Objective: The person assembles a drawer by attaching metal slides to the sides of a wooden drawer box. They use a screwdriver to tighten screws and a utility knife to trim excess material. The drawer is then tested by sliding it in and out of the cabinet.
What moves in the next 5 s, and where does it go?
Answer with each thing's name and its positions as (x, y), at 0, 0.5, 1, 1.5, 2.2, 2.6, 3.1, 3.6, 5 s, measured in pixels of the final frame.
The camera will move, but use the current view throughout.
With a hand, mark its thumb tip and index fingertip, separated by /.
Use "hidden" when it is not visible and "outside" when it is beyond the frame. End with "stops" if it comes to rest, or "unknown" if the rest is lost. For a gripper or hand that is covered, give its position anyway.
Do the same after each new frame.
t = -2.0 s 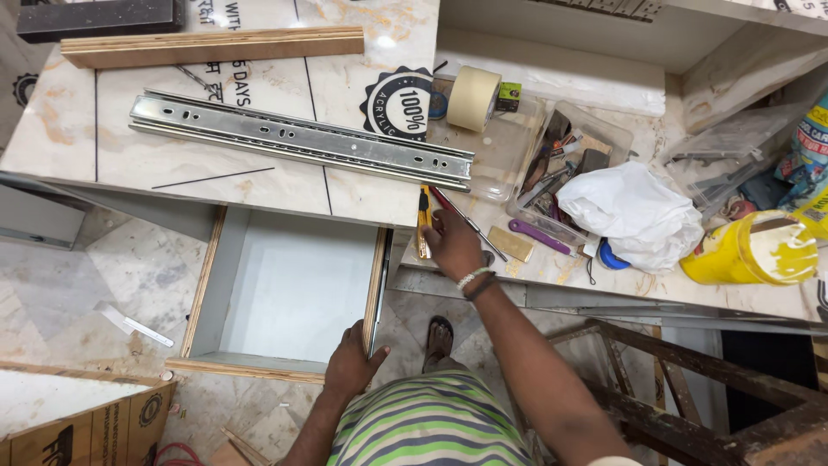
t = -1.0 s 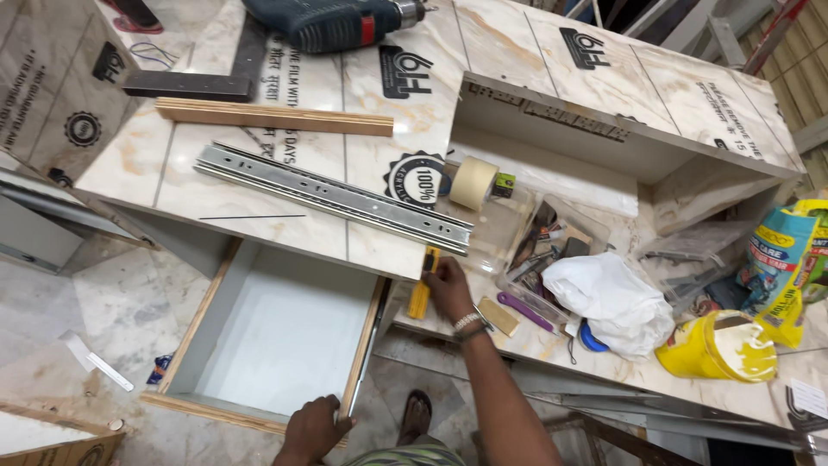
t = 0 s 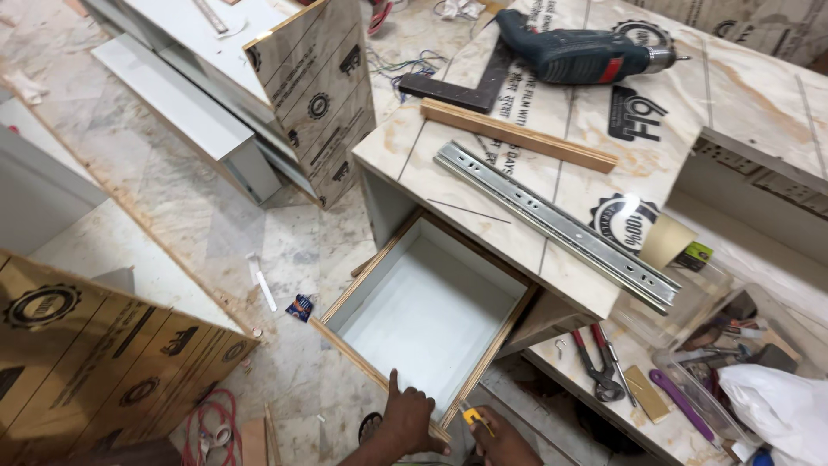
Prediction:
yellow utility knife: (479, 425) (479, 463) (468, 453) (469, 447) (486, 453) (486, 449) (628, 370) (676, 320) (676, 320)
red-handled pincers: (599, 366) (599, 366) (599, 366) (599, 366) (599, 366) (599, 366) (599, 366) (614, 350) (510, 410)
left hand: (448, 455)/(419, 414) (433, 462)/(420, 424) (433, 459)/(424, 426) (434, 458)/(426, 425) (434, 455)/(425, 421) (430, 448)/(421, 415) (428, 451)/(422, 420) (430, 402)/(424, 408) (495, 415)/(501, 408)
right hand: (471, 424)/(467, 418) (466, 450)/(467, 460) (463, 448)/(466, 462) (458, 440)/(465, 461) (459, 446)/(464, 440) (454, 440)/(459, 434) (613, 361)/(631, 350) (580, 361)/(606, 350) (524, 413)/(528, 386)

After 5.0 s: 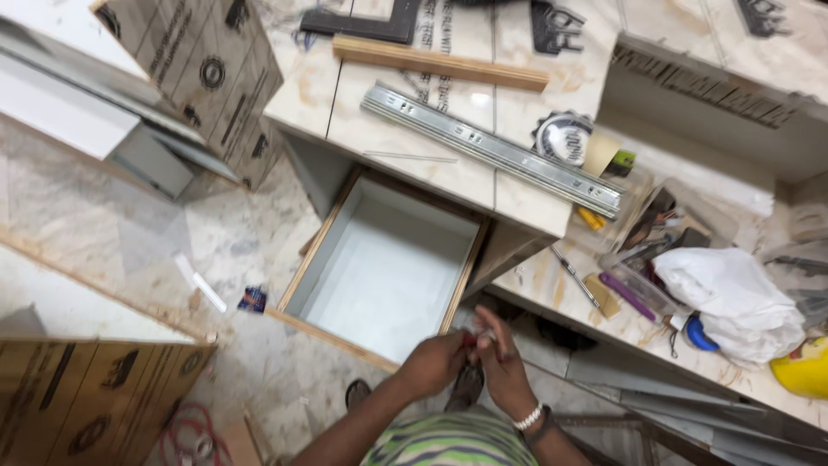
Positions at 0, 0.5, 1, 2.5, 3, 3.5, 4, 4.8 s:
red-handled pincers: (475, 342) (442, 343) (440, 342) (451, 340) (451, 339) (453, 346) (445, 340) (450, 348)
left hand: (462, 347)/(466, 339) (439, 343)/(442, 340) (426, 349)/(428, 344) (429, 387)/(417, 357) stops
right hand: (488, 338)/(486, 312) (477, 341)/(469, 319) (454, 340)/(441, 320) (454, 320)/(432, 331) (472, 298)/(450, 307) (462, 324)/(442, 329) (472, 287)/(455, 294) (465, 312)/(451, 313)

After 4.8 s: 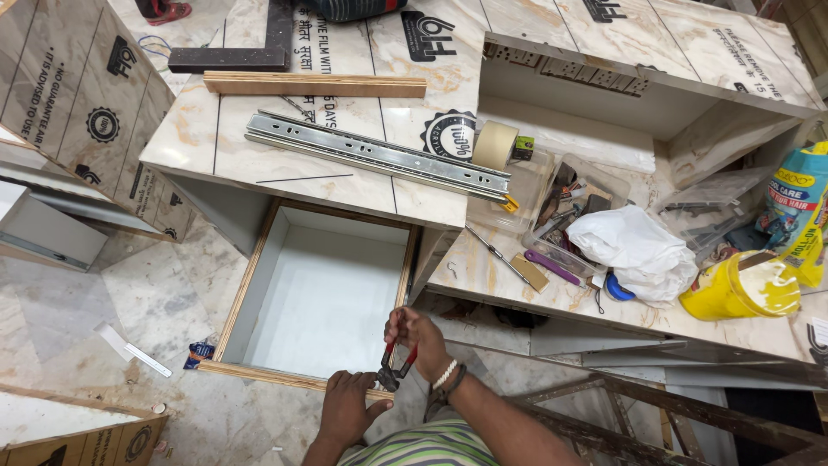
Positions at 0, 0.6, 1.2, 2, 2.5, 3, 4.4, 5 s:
red-handled pincers: (395, 361) (420, 344) (463, 355) (578, 296) (514, 334) (302, 331) (234, 345) (241, 353)
left hand: (392, 405)/(376, 379) (390, 407)/(377, 380) (401, 387)/(364, 356) (509, 363)/(482, 322) (375, 386)/(355, 376) (239, 376)/(220, 369) (233, 358)/(232, 349) (241, 364)/(240, 351)
right hand: (409, 322)/(396, 327) (437, 299)/(424, 302) (491, 331)/(471, 300) (598, 276)/(580, 276) (534, 308)/(502, 299) (312, 319)/(300, 293) (216, 343)/(206, 318) (223, 353)/(216, 346)

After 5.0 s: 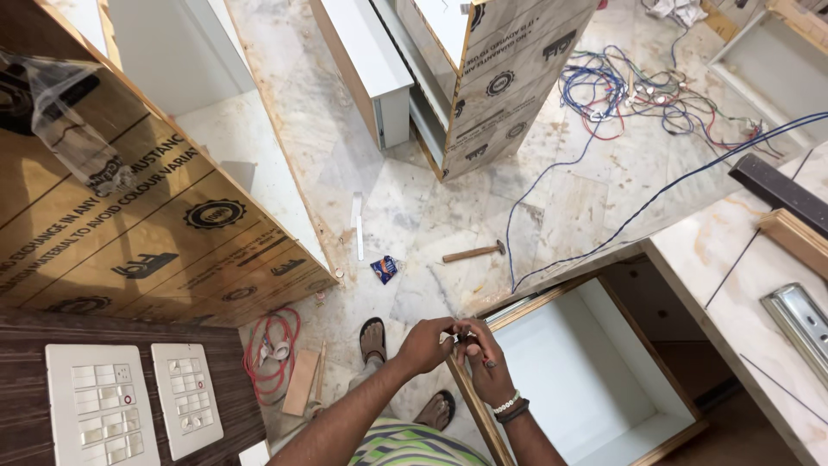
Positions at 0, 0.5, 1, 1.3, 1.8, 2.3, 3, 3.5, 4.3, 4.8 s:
red-handled pincers: (466, 343) (466, 343) (462, 343) (464, 338) (454, 334) (465, 337) (466, 338) (477, 337) (490, 310) (490, 321)
left hand: (450, 341)/(457, 330) (455, 345)/(460, 328) (457, 343)/(457, 333) (460, 321)/(464, 320) (454, 319)/(456, 320) (460, 333)/(457, 334) (462, 334)/(460, 335) (472, 334)/(465, 334) (485, 309)/(483, 302) (488, 314)/(490, 312)
right hand: (473, 347)/(461, 323) (471, 346)/(459, 330) (462, 358)/(457, 319) (510, 339)/(467, 327) (499, 333)/(474, 318) (495, 338)/(463, 309) (494, 327)/(462, 314) (501, 324)/(471, 313) (537, 318)/(506, 290) (533, 320)/(512, 293)

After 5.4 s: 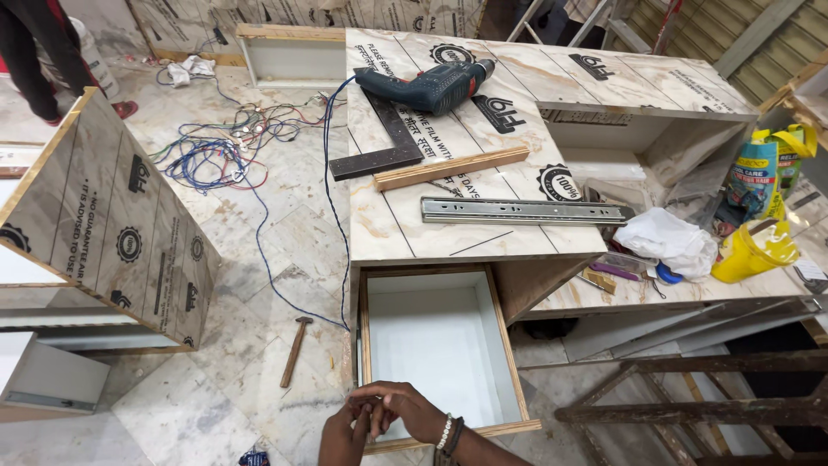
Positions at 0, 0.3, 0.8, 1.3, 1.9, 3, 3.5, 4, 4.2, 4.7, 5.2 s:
left hand: (367, 407)/(368, 402) (358, 405)/(359, 406) (357, 408)/(362, 402) (350, 404)/(359, 401) (352, 407)/(364, 405) (357, 406)/(368, 404) stops

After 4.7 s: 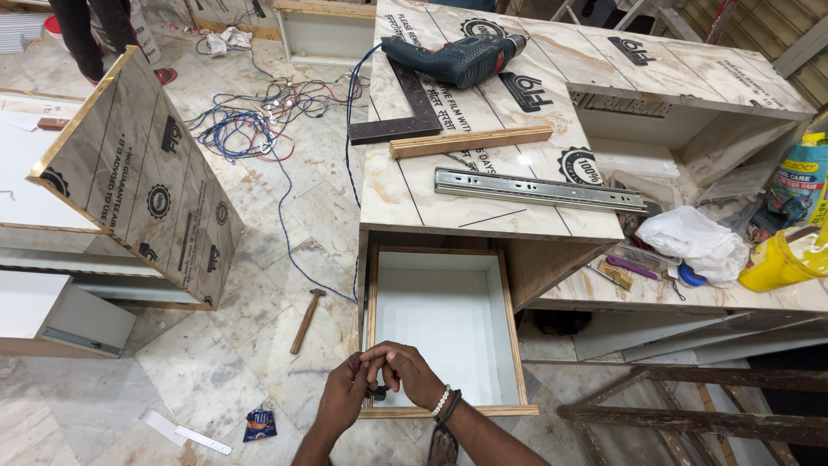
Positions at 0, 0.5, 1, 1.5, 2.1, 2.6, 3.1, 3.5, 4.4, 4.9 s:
right hand: (390, 346)/(365, 360) (390, 346)/(364, 359) (391, 344)/(365, 358) (392, 344)/(365, 358) (398, 347)/(374, 359) (400, 351)/(375, 364) (385, 366)/(361, 371) (379, 348)/(356, 372) (380, 342)/(357, 350) (375, 354)/(349, 362)

